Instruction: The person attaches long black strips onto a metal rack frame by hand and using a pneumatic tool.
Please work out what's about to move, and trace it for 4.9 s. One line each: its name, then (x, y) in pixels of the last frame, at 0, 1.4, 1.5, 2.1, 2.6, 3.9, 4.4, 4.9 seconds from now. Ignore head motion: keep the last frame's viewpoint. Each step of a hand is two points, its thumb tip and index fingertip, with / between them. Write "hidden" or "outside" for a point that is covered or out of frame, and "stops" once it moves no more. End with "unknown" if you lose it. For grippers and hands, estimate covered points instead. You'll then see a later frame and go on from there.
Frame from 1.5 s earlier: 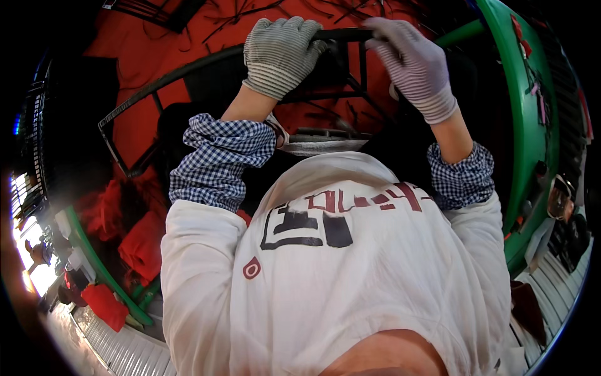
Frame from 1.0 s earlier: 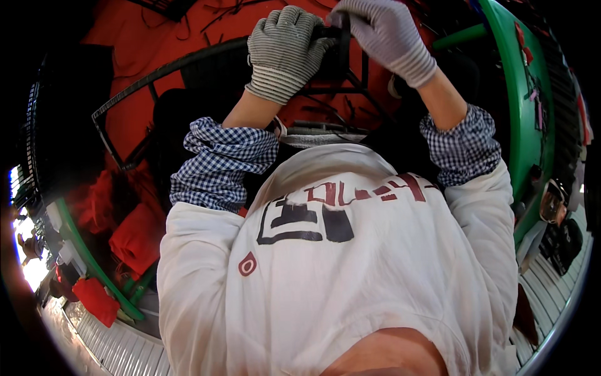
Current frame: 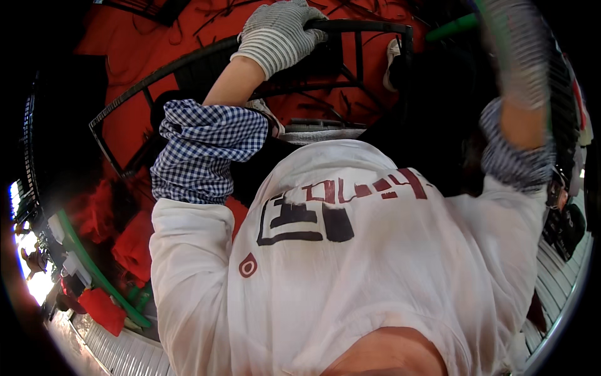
black metal rack frame: (214, 70) (204, 79) (206, 79) (209, 74) (217, 65) (273, 77) (211, 69) (208, 68)
long black strip: hidden hidden (307, 1) (310, 16) hidden (330, 31) (313, 23) (313, 17)
left hand: (318, 34)/(309, 21) (321, 30)/(299, 19) (321, 30)/(300, 17) (320, 37)/(300, 16) (325, 30)/(316, 9) (332, 34)/(339, 21) (308, 18)/(297, 12) (306, 25)/(288, 9)

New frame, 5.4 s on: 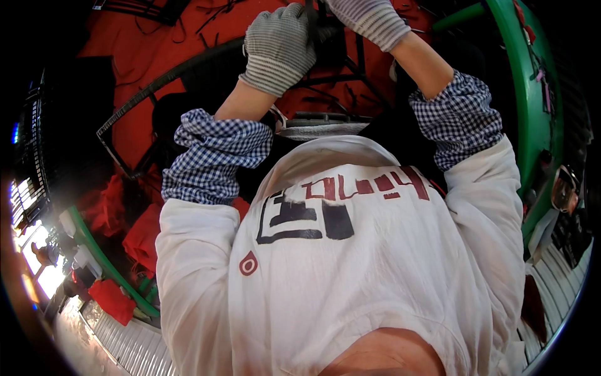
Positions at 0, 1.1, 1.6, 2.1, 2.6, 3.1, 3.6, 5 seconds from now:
black metal rack frame: (222, 71) outside (268, 31) (270, 35) (267, 33) (302, 32) (290, 32) (278, 16)
long black strip: (313, 19) (322, 18) (336, 6) (317, 44) (336, 52) (349, 60) (344, 45) (339, 30)
left hand: (304, 34)/(294, 26) outside (262, 93)/(260, 82) (269, 102)/(260, 88) (256, 98)/(244, 94) outside outside outside

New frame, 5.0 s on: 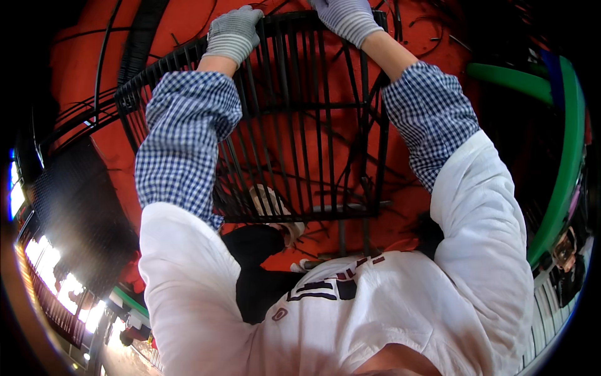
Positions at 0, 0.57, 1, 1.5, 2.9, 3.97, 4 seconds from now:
black metal rack frame: (268, 118) (245, 268) (258, 312) (255, 310) (197, 192) (165, 177) (165, 178)
long black strip: (359, 141) (354, 105) (326, 228) (318, 195) (270, 50) (249, 13) (248, 15)
left hand: (250, 20)/(256, 12) (195, 164)/(190, 156) (312, 228)/(297, 207) (329, 191)/(314, 161) (290, 56)/(260, 30) (241, 39)/(218, 17) (239, 39)/(216, 17)
right hand: outside/(323, 2) (334, 151)/(358, 150) (340, 201)/(357, 198) (334, 199)/(343, 197) (288, 6)/(295, 3) outside (270, 2)/outside

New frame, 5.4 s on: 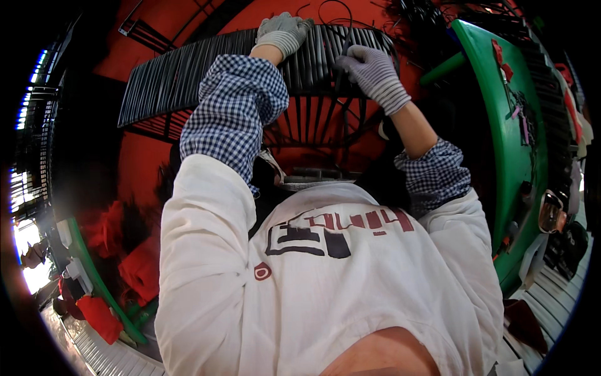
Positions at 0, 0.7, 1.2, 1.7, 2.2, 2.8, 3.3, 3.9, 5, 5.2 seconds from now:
black metal rack frame: (289, 83) (308, 85) (269, 73) (321, 94) (321, 94) (321, 94) (321, 94) (331, 107) (306, 95) (310, 97)
long black strip: (346, 33) (342, 21) (346, 27) (344, 23) (353, 23) (349, 26) (361, 20) (354, 35) (354, 40) (361, 45)
left hand: (308, 18)/(296, 21) (331, 28)/(318, 25) (344, 34)/(329, 28) (330, 18)/(321, 17) (355, 5)/(346, 17) (332, 20)/(327, 15) outside (370, 63)/(349, 47) (282, 39)/(270, 39) (288, 39)/(273, 40)
right hand: (336, 57)/(345, 67) (350, 24)/(354, 25) (345, 30)/(352, 30) (352, 25)/(352, 23) (365, 27)/(365, 27) (366, 30)/(365, 31) (363, 34)/(365, 33) (352, 37)/(355, 44) (364, 54)/(375, 59) (367, 55)/(377, 61)

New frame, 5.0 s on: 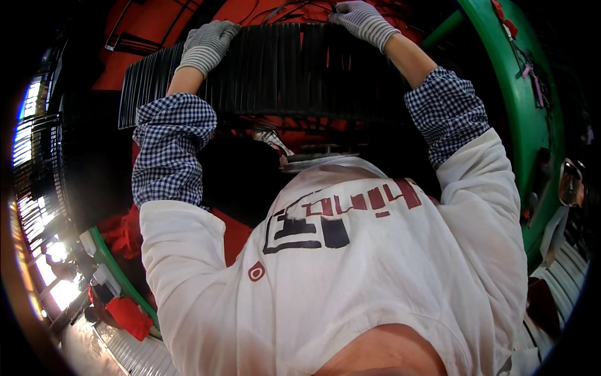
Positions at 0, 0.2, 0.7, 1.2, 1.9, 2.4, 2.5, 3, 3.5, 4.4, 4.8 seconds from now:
black metal rack frame: (263, 73) (267, 74) (280, 78) (270, 19) (272, 54) (275, 43) (254, 36) stops
long black strip: (315, 8) (322, 10) (339, 23) (339, 3) (316, 48) (316, 43) (315, 42) (319, 50) (312, 50) (327, 57) (321, 50)
left hand: (238, 25)/(229, 27) (244, 24)/(233, 27) (253, 30)/(235, 35) (260, 37)/(234, 31) (272, 117)/(267, 104) (278, 108)/(269, 106) (279, 86)/(272, 90) (307, 50)/(305, 42) (300, 50)/(304, 46) (324, 53)/(321, 48) (317, 52)/(320, 54)
right hand: (327, 19)/(342, 22) (329, 20)/(343, 24) (347, 22)/(352, 29) (340, 9)/(344, 10) (321, 49)/(322, 48) (315, 35)/(320, 37) (314, 36)/(321, 38) (316, 39)/(320, 41) (309, 41)/(312, 45) (320, 51)/(324, 52) (322, 36)/(322, 33)

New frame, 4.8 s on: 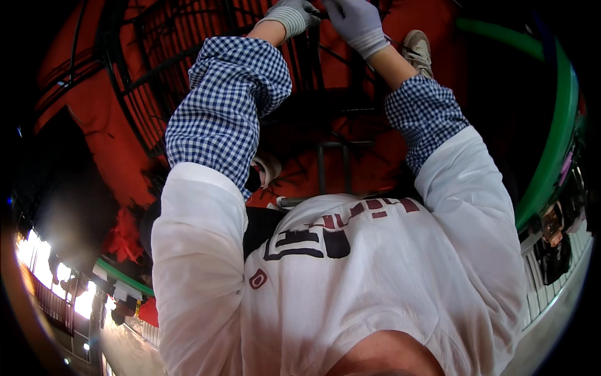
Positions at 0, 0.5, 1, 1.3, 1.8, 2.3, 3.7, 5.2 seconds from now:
long black strip: (319, 15) (321, 46) (322, 22) (322, 28) (317, 21) (333, 15) (328, 37) (331, 24)
left hand: (311, 12)/(315, 13) (327, 22)/(324, 21) (331, 13)/(330, 19) (289, 16)/(294, 6) (337, 22)/(330, 15) (329, 15)/(327, 6) (334, 20)/(337, 21) (318, 11)/(317, 11)
right hand: (325, 0)/outside (326, 41)/(320, 37) (329, 16)/(321, 11) (336, 17)/(320, 4) (329, 38)/(325, 29) (335, 7)/(337, 8) (328, 34)/(326, 31) outside/(336, 3)

